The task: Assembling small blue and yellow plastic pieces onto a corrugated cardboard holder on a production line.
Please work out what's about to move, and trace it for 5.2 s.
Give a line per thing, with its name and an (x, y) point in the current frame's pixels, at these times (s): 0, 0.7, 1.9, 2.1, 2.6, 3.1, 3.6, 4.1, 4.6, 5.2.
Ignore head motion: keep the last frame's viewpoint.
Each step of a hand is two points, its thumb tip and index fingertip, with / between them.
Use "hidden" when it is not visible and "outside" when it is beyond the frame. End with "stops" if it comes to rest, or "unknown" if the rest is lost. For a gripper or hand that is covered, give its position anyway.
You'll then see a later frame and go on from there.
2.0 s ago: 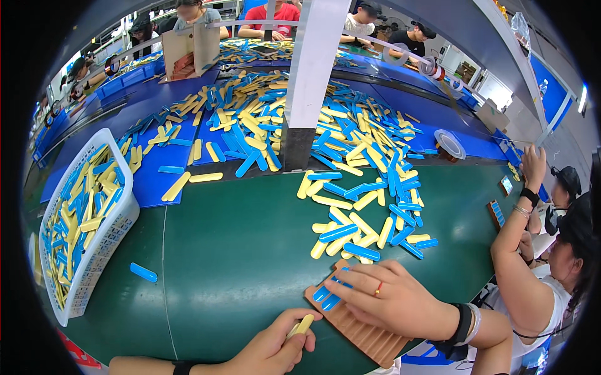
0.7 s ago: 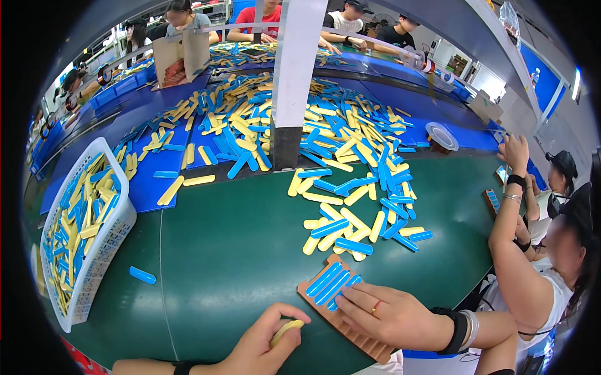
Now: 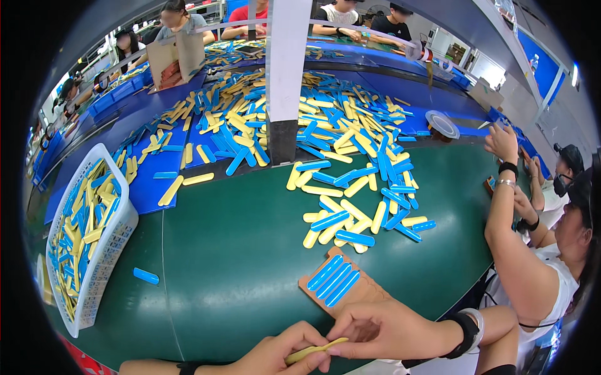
bunch of blue and yellow pieces: (305, 354) (285, 321) (295, 327) (299, 328) (306, 355) (300, 334) (307, 337) (315, 344) (306, 343) (296, 325)
blue and yellow plastic piece: (329, 346) (362, 299) (351, 315) (352, 312) (359, 303) stops
blue and yellow plastic piece: hidden hidden (362, 289) (353, 293) stops
blue and yellow plastic piece: hidden hidden hidden hidden (319, 352) (374, 316) (364, 314) (365, 308) stops
blue and yellow plastic piece: hidden hidden hidden hidden hidden hidden hidden hidden (401, 314) (394, 299)
left hand: (323, 349)/(327, 342) (290, 328)/(298, 308) (300, 337)/(313, 312) (307, 337)/(319, 316) (326, 354)/(329, 346) (309, 342)/(323, 339) (314, 346)/(333, 331) (319, 349)/(332, 333) (310, 357)/(336, 325) (295, 330)/(312, 325)
right hand: (340, 351)/(331, 333) (370, 323)/(363, 307) (366, 312)/(366, 295) (356, 323)/(354, 303) (346, 343)/(343, 332) (369, 351)/(377, 322) (361, 354)/(362, 325) (360, 358)/(358, 324) (409, 319)/(414, 315) (398, 301)/(400, 293)

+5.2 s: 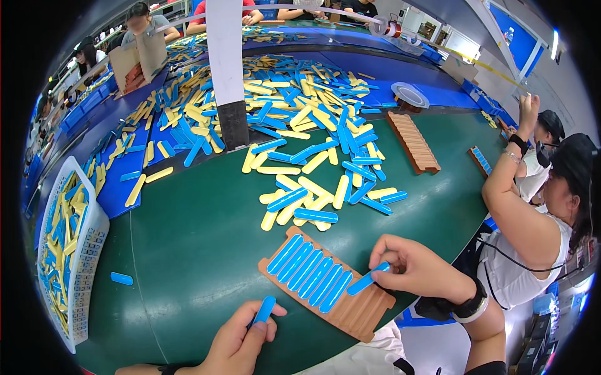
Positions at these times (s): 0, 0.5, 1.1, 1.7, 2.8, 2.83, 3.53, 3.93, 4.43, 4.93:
bunch of blue and yellow pieces: (264, 313) (266, 314) (297, 363) (288, 344) (262, 342) (263, 342) hidden hidden hidden hidden
blue and yellow plastic piece: (368, 278) (345, 298) stops
blue and yellow plastic piece: hidden hidden (323, 348) (369, 280) (356, 305) stops
blue and yellow plastic piece: hidden hidden hidden hidden (398, 245) (397, 252) (373, 289) (365, 312) (370, 308) (370, 308)
blue and yellow plastic piece: hidden hidden hidden hidden hidden hidden (256, 319) (272, 325) (311, 352) (390, 301)
left hand: (263, 319)/(281, 312) (269, 323)/(284, 316) (305, 373)/(316, 361) (282, 349)/(286, 305) (281, 353)/(292, 312) (278, 352)/(289, 311) (259, 322)/(274, 307) (277, 340)/(290, 340) (303, 365)/(313, 366) outside
right hand: (372, 280)/(374, 271) (348, 299)/(346, 257) (322, 356)/(324, 340) (364, 290)/(368, 257) (404, 253)/(394, 246) (404, 260)/(394, 253) (371, 299)/(367, 257) (361, 320)/(345, 264) (319, 362)/(321, 347) (387, 306)/(399, 300)

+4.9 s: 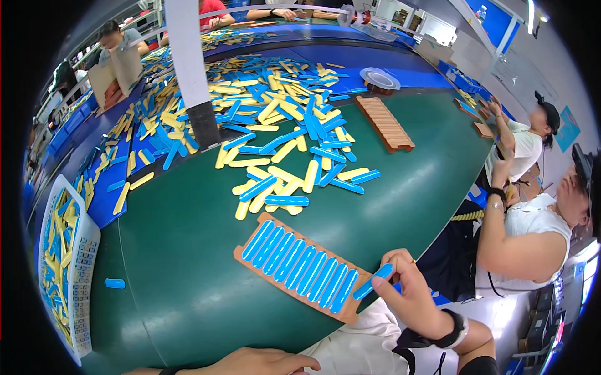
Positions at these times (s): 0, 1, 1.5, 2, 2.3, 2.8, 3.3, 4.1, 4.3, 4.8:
brown corrugated holder: (304, 268) (294, 269) (319, 260) (427, 179) (438, 166) (427, 149) (425, 132) (426, 139) stops
brown corrugated holder: (384, 124) (384, 124) (384, 124) (384, 124) (384, 124) (384, 124) (384, 124) (368, 192) (328, 284) (260, 285)
left hand: outside/(313, 368) outside/(308, 365) (322, 374)/(323, 367) (298, 367)/(305, 359) (296, 365)/(304, 359) (290, 363)/(299, 361) (294, 358)/(303, 353) (288, 344)/(301, 334) (258, 306)/(266, 286) (266, 149)/(263, 146)
right hand: (371, 287)/(382, 280) (324, 317)/(335, 254) (346, 295)/(369, 244) (423, 216)/(454, 181) (434, 187)/(459, 162) (424, 174)/(443, 146) (418, 150)/(429, 122) (389, 229)/(381, 171) (376, 294)/(351, 267) (307, 294)/(291, 279)

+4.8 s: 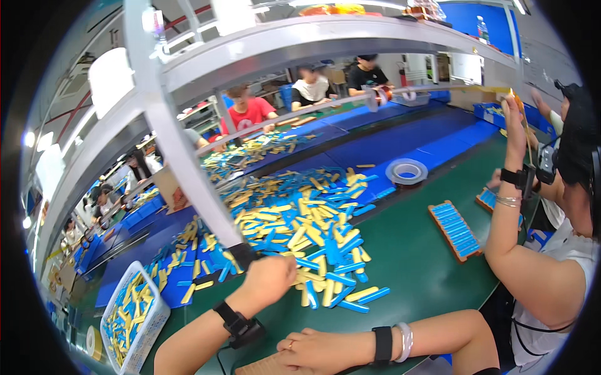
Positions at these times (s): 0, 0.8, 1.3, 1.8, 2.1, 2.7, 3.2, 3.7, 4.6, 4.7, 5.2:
brown corrugated holder: (272, 367) (271, 366) (276, 370) (275, 370) (288, 346) (282, 331) stops
bunch of blue and yellow pieces: hidden hidden hidden (307, 239) (280, 240) (236, 325) (229, 316) (236, 328) stops
blue and yellow plastic piece: hidden hidden hidden hidden hidden (235, 319) (258, 336) (241, 333) stops
blue and yellow plastic piece: hidden hidden hidden hidden hidden hidden hidden (243, 323) (269, 328) (272, 329) (269, 335)
blue and yellow plastic piece: hidden hidden hidden hidden hidden hidden (234, 297) (246, 312) (245, 317) stops
left hand: (293, 270)/(292, 267) (317, 255)/(305, 236) (292, 282)/(296, 250) (302, 252)/(294, 245) (289, 251)/(287, 252) (244, 336)/(253, 330) (233, 322)/(236, 320) (238, 335)/(246, 332) (234, 330)/(245, 320) stops
right hand: outside/(297, 367) outside/(303, 359) outside/(298, 357) (315, 373)/(295, 350) (311, 364)/(291, 339) (240, 309)/(247, 305) (265, 327)/(271, 314) (249, 315)/(254, 312) (272, 326)/(276, 323) (274, 328)/(278, 324) (272, 338)/(270, 320)

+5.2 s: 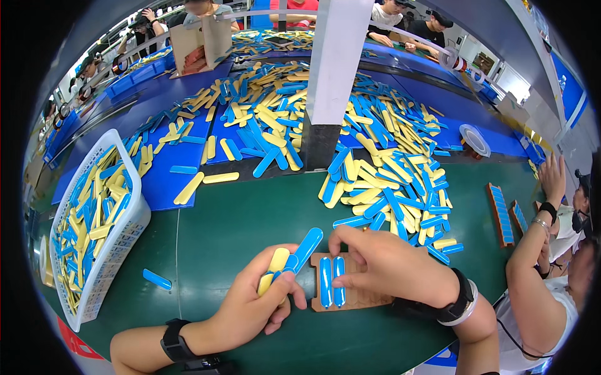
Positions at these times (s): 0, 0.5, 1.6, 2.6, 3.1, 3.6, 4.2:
bunch of blue and yellow pieces: (282, 266) (289, 282) (298, 301) (298, 288) (311, 315) (309, 300) (306, 304)
blue and yellow plastic piece: (304, 249) (317, 265) (350, 278) stops
blue and yellow plastic piece: hidden hidden (321, 303) (360, 284) (361, 278) stops
blue and yellow plastic piece: hidden hidden hidden hidden (338, 315) (372, 277) (374, 279)
left hand: (292, 274)/(299, 253) (302, 291)/(314, 269) (315, 316)/(319, 282) (309, 301)/(314, 270) (328, 335)/(341, 307) (317, 316)/(326, 291) (316, 322)/(325, 295)
right hand: (342, 287)/(343, 258) (339, 252)/(343, 247) (328, 312)/(343, 302) (347, 334)/(363, 294) (340, 322)/(354, 296) (382, 303)/(381, 283) (402, 286)/(407, 272)

